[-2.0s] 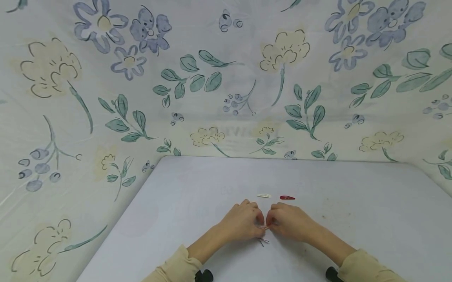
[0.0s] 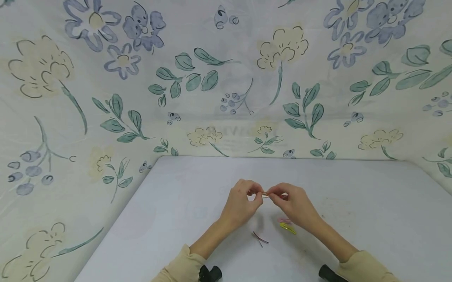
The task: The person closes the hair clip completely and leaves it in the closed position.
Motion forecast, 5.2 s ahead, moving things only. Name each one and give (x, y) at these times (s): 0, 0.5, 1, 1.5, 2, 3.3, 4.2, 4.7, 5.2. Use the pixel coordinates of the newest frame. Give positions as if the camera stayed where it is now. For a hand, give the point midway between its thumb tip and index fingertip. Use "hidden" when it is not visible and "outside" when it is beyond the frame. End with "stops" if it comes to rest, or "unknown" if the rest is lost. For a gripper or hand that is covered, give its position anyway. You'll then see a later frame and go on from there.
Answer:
orange snap hair clip: (266, 194) (266, 185) (268, 182) (268, 185) (268, 187) (268, 187) (272, 185) (282, 182) (284, 191)
left hand: (249, 193) (249, 185) (252, 183) (253, 185) (253, 186) (251, 187) (255, 186) (265, 182) (268, 191)
right hand: (256, 195) (258, 186) (261, 182) (260, 184) (259, 186) (260, 185) (264, 186) (273, 183) (276, 191)

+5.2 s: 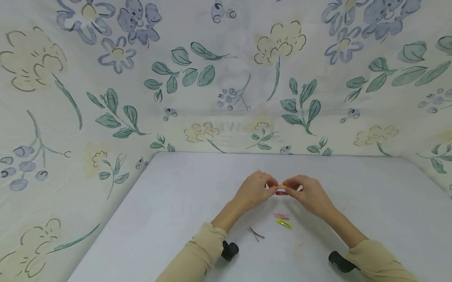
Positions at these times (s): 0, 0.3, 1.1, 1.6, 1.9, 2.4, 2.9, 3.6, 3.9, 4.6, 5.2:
orange snap hair clip: (280, 187) (282, 190) (282, 193) (283, 197) stops
left hand: (265, 187) (266, 190) (266, 194) (266, 196) (265, 196) (266, 196) (264, 196) (263, 202) (263, 207) (263, 212) (264, 214)
right hand: (272, 187) (272, 191) (275, 196) (274, 198) (274, 197) (274, 197) (275, 199) (276, 201) (274, 207) (272, 216) (274, 215)

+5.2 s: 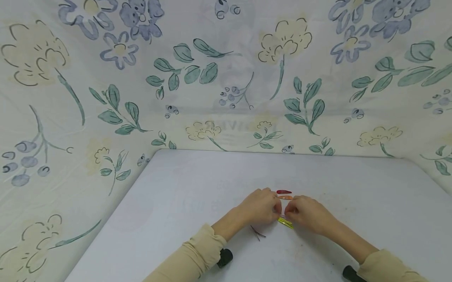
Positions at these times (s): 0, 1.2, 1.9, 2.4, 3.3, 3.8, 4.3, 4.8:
pink snap hair clip: (283, 215) (280, 202) (275, 188) (271, 178) (266, 183) stops
left hand: (265, 214) (265, 201) (259, 185) (254, 177) (249, 182) stops
right hand: (275, 214) (272, 206) (266, 189) (263, 178) (258, 184) stops

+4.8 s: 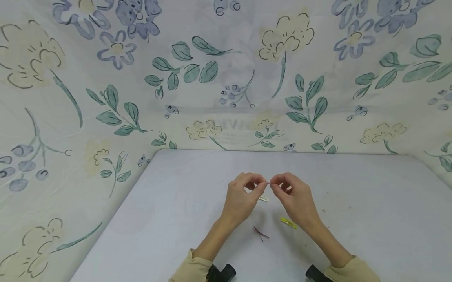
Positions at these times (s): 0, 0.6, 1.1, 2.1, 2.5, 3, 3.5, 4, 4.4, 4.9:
pink snap hair clip: (268, 183) (266, 186) (263, 195) (262, 199) (262, 203) stops
left hand: (254, 182) (251, 185) (249, 194) (247, 198) (247, 201) (245, 201) (245, 201) (246, 197) (251, 199) (266, 206)
right hand: (259, 184) (257, 187) (254, 196) (253, 199) (254, 203) (254, 202) (254, 202) (260, 201) (268, 204) (281, 214)

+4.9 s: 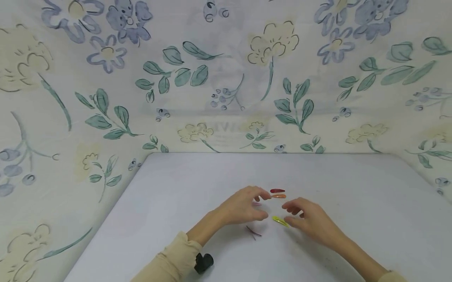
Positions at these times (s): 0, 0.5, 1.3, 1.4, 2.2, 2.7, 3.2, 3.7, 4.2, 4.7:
yellow snap hair clip: (280, 221) (280, 221) (279, 223) (279, 223) (278, 221) (275, 208) (268, 193) (261, 187) stops
left hand: (257, 205) (262, 217) (260, 220) (260, 220) (260, 219) (256, 206) (248, 192) (243, 187) stops
right hand: (272, 212) (274, 221) (273, 225) (272, 226) (272, 222) (268, 209) (260, 195) (255, 188) stops

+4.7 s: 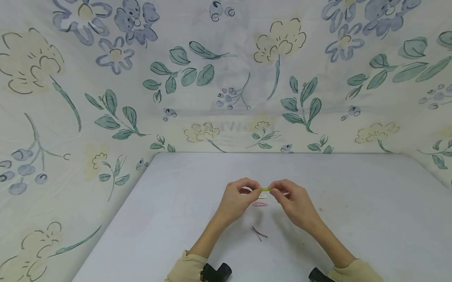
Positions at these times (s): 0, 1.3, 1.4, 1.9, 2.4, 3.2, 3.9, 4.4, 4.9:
yellow snap hair clip: (265, 190) (266, 193) (266, 192) (266, 191) (268, 187) (283, 180) (289, 192) (288, 200) (287, 203)
left hand: (249, 189) (250, 192) (250, 192) (250, 191) (254, 185) (269, 180) (273, 192) (271, 199) (270, 201)
right hand: (258, 190) (258, 192) (258, 192) (258, 189) (262, 187) (275, 181) (280, 192) (279, 201) (279, 203)

